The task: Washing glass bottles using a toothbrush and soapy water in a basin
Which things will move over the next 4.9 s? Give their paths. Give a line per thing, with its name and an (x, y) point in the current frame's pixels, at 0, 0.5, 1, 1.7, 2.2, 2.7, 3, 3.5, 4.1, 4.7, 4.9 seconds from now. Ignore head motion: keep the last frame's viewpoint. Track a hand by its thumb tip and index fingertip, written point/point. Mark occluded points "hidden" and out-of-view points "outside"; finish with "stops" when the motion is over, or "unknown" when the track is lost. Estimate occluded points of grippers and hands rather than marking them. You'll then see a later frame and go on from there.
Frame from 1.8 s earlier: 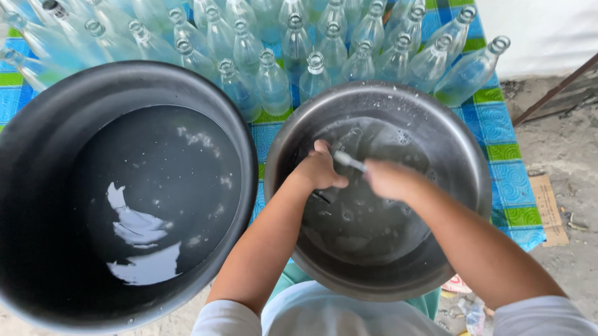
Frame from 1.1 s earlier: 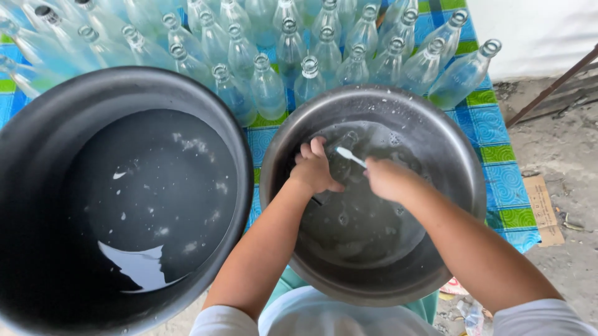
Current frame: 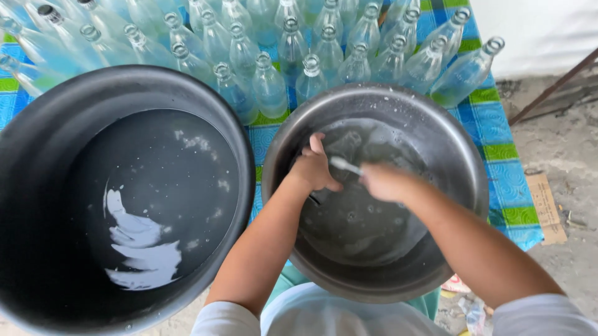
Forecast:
white and blue toothbrush: (356, 170) (361, 163) (372, 155) (363, 162) (370, 157) (362, 171) (363, 170) (389, 141) (393, 135) (374, 145) (382, 127)
clear glass bottle: (340, 155) (339, 157) (340, 161) (340, 162) (339, 162) (342, 161) (342, 158) (340, 157) (345, 154) (352, 152) (350, 139)
left hand: (342, 186)/(317, 139) (341, 179)/(319, 137) (348, 183)/(317, 157) (347, 178)/(316, 161) (350, 180)/(316, 154) (350, 189)/(317, 158) (342, 180)/(321, 149) (344, 187)/(317, 148) (337, 173)/(315, 136) (320, 157)/(337, 130) (312, 132)/(313, 114)
right hand: (364, 181)/(371, 184) (368, 176)/(372, 177) (378, 168)/(386, 166) (369, 176)/(376, 176) (374, 168)/(381, 169) (369, 188)/(375, 190) (370, 184)/(377, 186) (395, 154)/(396, 142) (399, 145)/(399, 138) (387, 152)/(376, 143) (394, 139)/(386, 126)

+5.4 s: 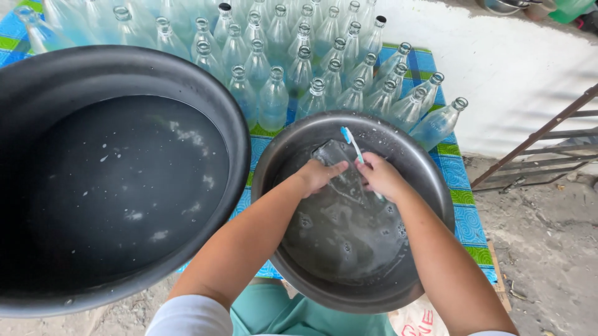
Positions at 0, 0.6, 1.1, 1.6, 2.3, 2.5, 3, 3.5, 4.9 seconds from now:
white and blue toothbrush: (360, 159) (355, 158) (366, 147) (367, 151) (360, 163) (363, 160) stops
clear glass bottle: (340, 172) (326, 167) (333, 150) (334, 149) (331, 148) (330, 148) (330, 151) (332, 157) (330, 156)
left hand: (351, 163)/(322, 171) (357, 146)/(333, 146) (356, 145)/(334, 123) (355, 159)/(337, 127) (346, 160)/(332, 125) (344, 161)/(333, 125) (342, 170)/(340, 131) (343, 174)/(343, 137) (344, 171)/(340, 136)
right hand: (360, 163)/(359, 160) (349, 167)/(349, 165) (367, 156)/(362, 158) (366, 161)/(364, 164) (362, 173)/(361, 165) (365, 169)/(365, 164) (368, 171)/(368, 162) (372, 171)/(373, 170) (370, 172)/(370, 163)

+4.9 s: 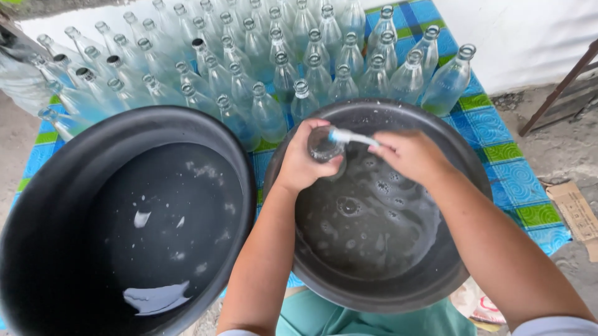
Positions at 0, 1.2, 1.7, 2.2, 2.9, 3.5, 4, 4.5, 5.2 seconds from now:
white and blue toothbrush: (367, 141) (366, 144) (360, 148) (361, 141) (362, 142) (360, 147) (361, 147) (357, 148) (356, 145)
clear glass bottle: (326, 149) (324, 150) (324, 151) (322, 153) (323, 151) (322, 156) (315, 158) (313, 159) (309, 157)
left hand: (345, 160)/(329, 126) (340, 164)/(328, 125) (339, 166)/(330, 128) (338, 168)/(329, 129) (341, 163)/(314, 129) (344, 173)/(325, 129) (330, 165)/(312, 133) (331, 169)/(311, 130) (331, 167)/(304, 129)
right hand: (375, 151)/(372, 141) (375, 154)/(371, 146) (370, 153)/(369, 149) (370, 149)/(369, 151) (370, 152)/(373, 151) (364, 154)/(367, 153) (367, 155)/(365, 150) (364, 158)/(361, 154) (363, 154)/(361, 147)

